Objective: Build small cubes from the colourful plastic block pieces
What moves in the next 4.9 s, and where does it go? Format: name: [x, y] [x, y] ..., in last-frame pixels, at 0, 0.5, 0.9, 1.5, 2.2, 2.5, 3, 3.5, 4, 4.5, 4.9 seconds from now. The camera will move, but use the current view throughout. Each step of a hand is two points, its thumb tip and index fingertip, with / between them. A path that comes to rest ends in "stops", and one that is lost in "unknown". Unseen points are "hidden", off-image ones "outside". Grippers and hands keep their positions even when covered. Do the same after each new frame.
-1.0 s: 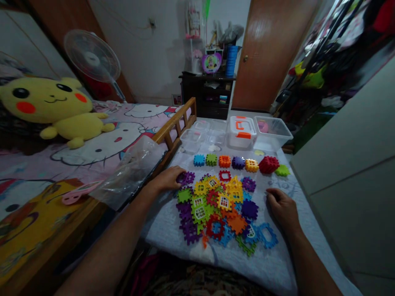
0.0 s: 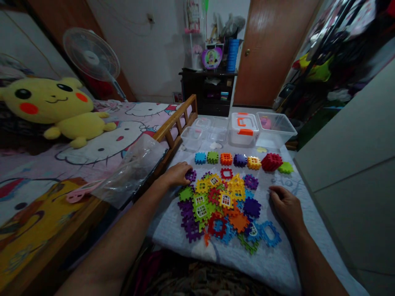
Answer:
purple window tile: [191, 175] [191, 173] [233, 158] [245, 156] [194, 152] [188, 160] stops
left hand: [188, 181]/[193, 175] [189, 180]/[192, 173] [230, 165]/[231, 156] [240, 162]/[239, 155] [192, 158]/[191, 151] [185, 167]/[187, 160] [184, 166]/[190, 159] [184, 165]/[188, 159] [184, 166]/[187, 160] [185, 165]/[191, 151] [193, 187]/[193, 173]

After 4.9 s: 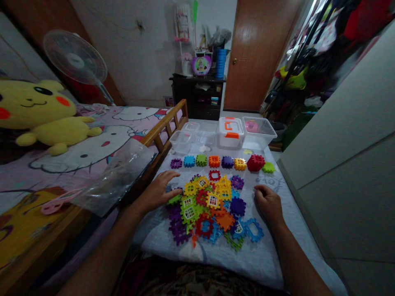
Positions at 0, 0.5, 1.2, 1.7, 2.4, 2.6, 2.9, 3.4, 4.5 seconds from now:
dark indigo solid square tile: [238, 206] [238, 206] [238, 204] [253, 192] [253, 200] [253, 199] [248, 176] [228, 158] [228, 160]
left hand: [180, 190]/[181, 176] [185, 226]/[186, 197] [179, 191]/[180, 184] [175, 179]/[177, 179] [178, 181]/[179, 181] stops
right hand: [257, 191]/[253, 189] [258, 192]/[253, 189] [241, 213]/[238, 196] [257, 197]/[255, 195] [253, 208]/[252, 196] [253, 206]/[253, 198] [249, 183]/[246, 172] [231, 163]/[229, 156] [238, 188]/[240, 177]

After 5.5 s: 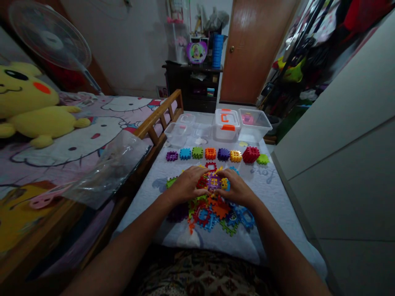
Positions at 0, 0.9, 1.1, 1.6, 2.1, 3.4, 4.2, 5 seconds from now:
purple window tile: [213, 182] [163, 158] [162, 153] [171, 153] stops
left hand: [209, 192]/[213, 172] [166, 165]/[165, 154] [164, 160]/[165, 150] [168, 159]/[173, 151] [169, 162]/[174, 151] [186, 175]/[188, 169] [176, 166]/[177, 166] [176, 166]/[176, 166]
right hand: [216, 190]/[215, 177] [250, 180]/[250, 175] [250, 182]/[250, 177] [252, 181]/[251, 179] [252, 181]/[251, 179] [253, 181]/[250, 179] [210, 173]/[200, 171] [208, 168]/[205, 169]

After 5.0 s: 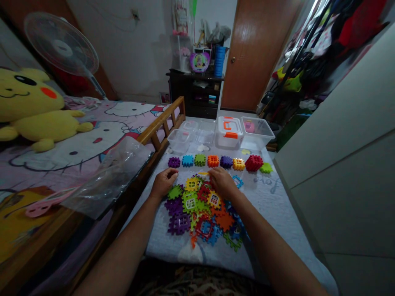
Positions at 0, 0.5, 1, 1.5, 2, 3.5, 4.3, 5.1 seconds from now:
yellow tile with pale window: [204, 173] [227, 183] [227, 185] [227, 184] [251, 189] [243, 192] [238, 192] [251, 189]
yellow window tile: [224, 192] [224, 192] [224, 192] [227, 186] [251, 191] [244, 194] [239, 194] [251, 191]
right hand: [211, 177]/[208, 178] [234, 179]/[230, 179] [227, 186]/[226, 177] [227, 190]/[229, 180] [253, 194]/[250, 184] [239, 192]/[238, 185] [236, 197]/[235, 188] [249, 194]/[248, 184]

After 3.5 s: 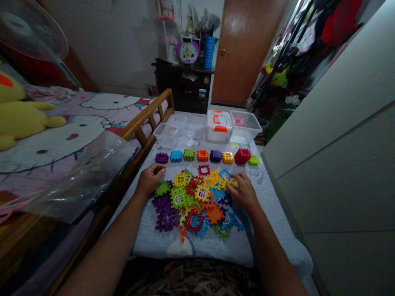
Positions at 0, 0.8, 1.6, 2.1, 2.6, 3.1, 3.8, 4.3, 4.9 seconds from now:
yellow tile with pale window: [232, 184] [227, 185] [239, 181] [238, 182] [235, 156] [229, 155] stops
yellow window tile: [232, 186] [227, 186] [239, 183] [238, 183] [235, 158] [229, 157] hidden hidden hidden
right hand: [227, 184]/[227, 178] [225, 189]/[224, 181] [237, 185]/[237, 176] [238, 186]/[239, 179] [233, 163]/[233, 152] [229, 160]/[226, 150] [235, 165]/[234, 155] [227, 191]/[224, 186] [226, 190]/[225, 187]

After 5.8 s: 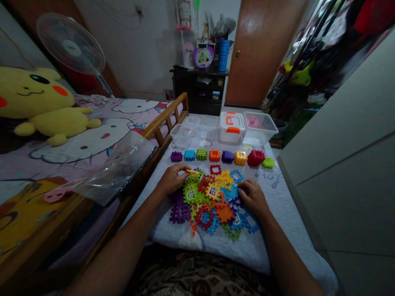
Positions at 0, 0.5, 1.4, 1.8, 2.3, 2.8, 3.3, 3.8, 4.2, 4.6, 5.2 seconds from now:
yellow window tile: [193, 172] [192, 184] [190, 185] [207, 173] [214, 190] [214, 190] [213, 190] [212, 190] [225, 180] [241, 154] [241, 155]
yellow tile with white window: [213, 192] [213, 192] [213, 192] [213, 192] [213, 192] [214, 192] [212, 192] [212, 191] [225, 181] [241, 155] [240, 156]
left hand: [190, 173]/[192, 173] [183, 188]/[195, 178] [176, 171]/[177, 171] [176, 172]/[177, 172] [176, 172]/[177, 172] [176, 172]/[177, 172] [179, 168]/[180, 167] stops
right hand: [240, 189]/[237, 188] [239, 189]/[237, 189] [188, 190]/[194, 181] [206, 180]/[209, 172] [214, 197]/[217, 187] [211, 198]/[214, 187] [212, 198]/[214, 185] [210, 197]/[213, 185] [223, 184]/[225, 172] [242, 158]/[240, 149] [241, 159]/[239, 152]

